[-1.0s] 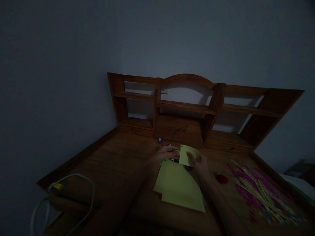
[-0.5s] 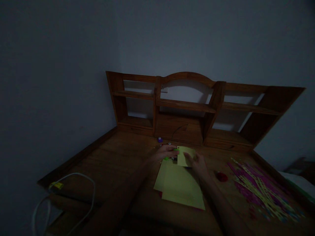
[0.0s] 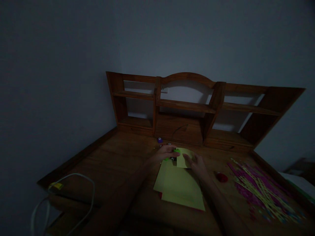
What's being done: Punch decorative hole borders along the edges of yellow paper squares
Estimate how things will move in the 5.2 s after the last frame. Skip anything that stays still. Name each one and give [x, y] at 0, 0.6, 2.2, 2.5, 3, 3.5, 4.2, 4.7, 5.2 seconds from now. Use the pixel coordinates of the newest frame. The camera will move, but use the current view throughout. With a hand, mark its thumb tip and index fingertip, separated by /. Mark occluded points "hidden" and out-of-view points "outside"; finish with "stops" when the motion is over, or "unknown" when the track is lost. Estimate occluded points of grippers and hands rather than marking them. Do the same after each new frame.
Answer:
small yellow paper square: [185, 158] [184, 158] [188, 155] [188, 154] [188, 154] [191, 153] [191, 153] [191, 153] [195, 152]
green craft punch: [176, 151] [176, 152] hidden hidden hidden hidden [153, 147] stops
left hand: [180, 155]/[180, 151] [180, 155]/[180, 151] [160, 141]/[160, 143] [159, 148]/[160, 148] [163, 143]/[162, 143] [164, 142]/[165, 143] [178, 160]/[179, 150] [176, 160]/[179, 151] [162, 146]/[165, 142]
right hand: [185, 154]/[184, 154] [185, 154]/[183, 155] [188, 152]/[188, 152] [189, 151]/[189, 152] [189, 152]/[189, 152] [193, 150]/[193, 151] [191, 150]/[192, 151] [193, 150]/[193, 151] [195, 149]/[196, 151]

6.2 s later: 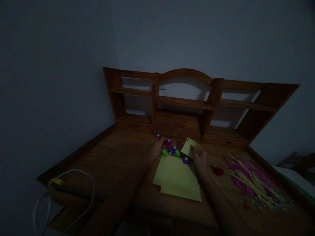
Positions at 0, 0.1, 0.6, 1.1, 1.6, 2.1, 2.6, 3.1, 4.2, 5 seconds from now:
small yellow paper square: [191, 148] [191, 149] [191, 148] [190, 148] [189, 148] [185, 150] [185, 151] [184, 152] [182, 154] [181, 153]
red craft punch: [165, 144] [166, 144] [165, 138] [164, 138] [168, 140] [172, 145] [174, 147] stops
left hand: [165, 146]/[166, 142] [165, 147]/[167, 142] [168, 141]/[163, 138] [163, 133]/[169, 136] [170, 141]/[171, 140] [173, 145]/[176, 145] [175, 147]/[177, 148] [176, 149]/[178, 148] [178, 152]/[177, 152] [178, 151]/[176, 151]
right hand: [192, 145]/[193, 147] [192, 145]/[193, 147] [192, 146]/[192, 148] [191, 146]/[192, 148] [190, 146]/[190, 147] [186, 147]/[185, 148] [185, 148]/[184, 148] [185, 148]/[183, 149] [183, 150]/[181, 150] [182, 150]/[180, 150]

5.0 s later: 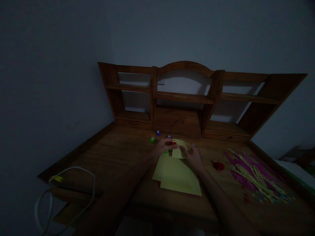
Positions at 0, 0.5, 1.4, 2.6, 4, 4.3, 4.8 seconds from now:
small yellow paper square: [180, 149] [180, 149] [185, 146] [188, 145] [192, 143] stops
purple craft punch: [171, 147] [171, 147] [171, 147] [171, 147] [173, 141] [174, 140] [171, 137]
left hand: [178, 146]/[176, 147] [178, 147]/[176, 147] [161, 132]/[162, 136] [165, 140]/[164, 140] [175, 145]/[175, 140] [175, 142]/[175, 136] [172, 139]/[173, 135]
right hand: [181, 146]/[180, 146] [181, 146]/[180, 146] [186, 143]/[185, 145] [190, 141]/[190, 144] [194, 140]/[194, 143] stops

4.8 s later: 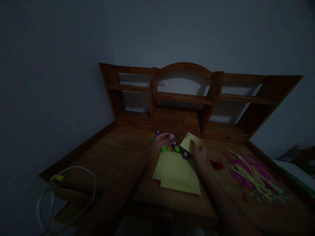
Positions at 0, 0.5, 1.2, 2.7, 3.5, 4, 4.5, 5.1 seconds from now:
small yellow paper square: [190, 144] [186, 145] [185, 146] [183, 147] [182, 148] [182, 147] [183, 145] [184, 143]
purple craft punch: [171, 137] [168, 136] [174, 142] [175, 145] [174, 145] [174, 144] [173, 141] [169, 136]
left hand: [172, 139]/[173, 135] [169, 135]/[172, 134] [175, 145]/[177, 141] [177, 148]/[178, 146] [178, 148]/[177, 148] [179, 149]/[177, 144] [176, 144]/[176, 141] [172, 137]/[172, 136]
right hand: [192, 140]/[192, 143] [187, 142]/[187, 143] [186, 143]/[185, 144] [184, 144]/[182, 144] [183, 145]/[181, 144] [183, 144]/[181, 144] [183, 145]/[181, 146] [184, 143]/[183, 147]

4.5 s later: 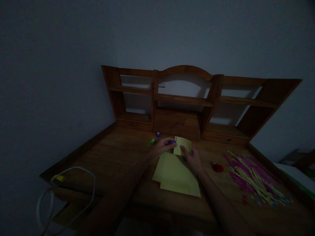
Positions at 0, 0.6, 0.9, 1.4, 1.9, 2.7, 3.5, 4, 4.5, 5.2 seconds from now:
left hand: [176, 145]/[176, 143] [172, 138]/[172, 137] [174, 143]/[175, 139] [175, 144]/[176, 143] [175, 145]/[176, 145] [175, 145]/[176, 146] [176, 149]/[175, 149] [177, 149]/[176, 150] [177, 149]/[176, 150] [178, 150]/[178, 148]

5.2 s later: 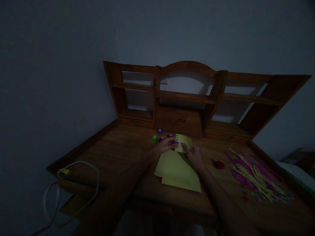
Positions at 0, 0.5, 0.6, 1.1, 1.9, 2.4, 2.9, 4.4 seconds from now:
small yellow paper square: [183, 144] [184, 144] [183, 144] [184, 143] [188, 141] [195, 140] stops
purple craft punch: [176, 143] [175, 142] [174, 143] [175, 143] [163, 133] [160, 132] [164, 133] hidden
left hand: [180, 146]/[179, 145] [179, 146]/[178, 145] [178, 145]/[177, 144] [179, 148]/[178, 145] [164, 128]/[165, 133] [157, 126]/[161, 135] [168, 132]/[167, 133] unknown
right hand: [184, 144]/[182, 144] [182, 145]/[182, 146] [182, 145]/[182, 146] [183, 144]/[182, 146] [186, 143]/[186, 146] [193, 140]/[192, 143] stops

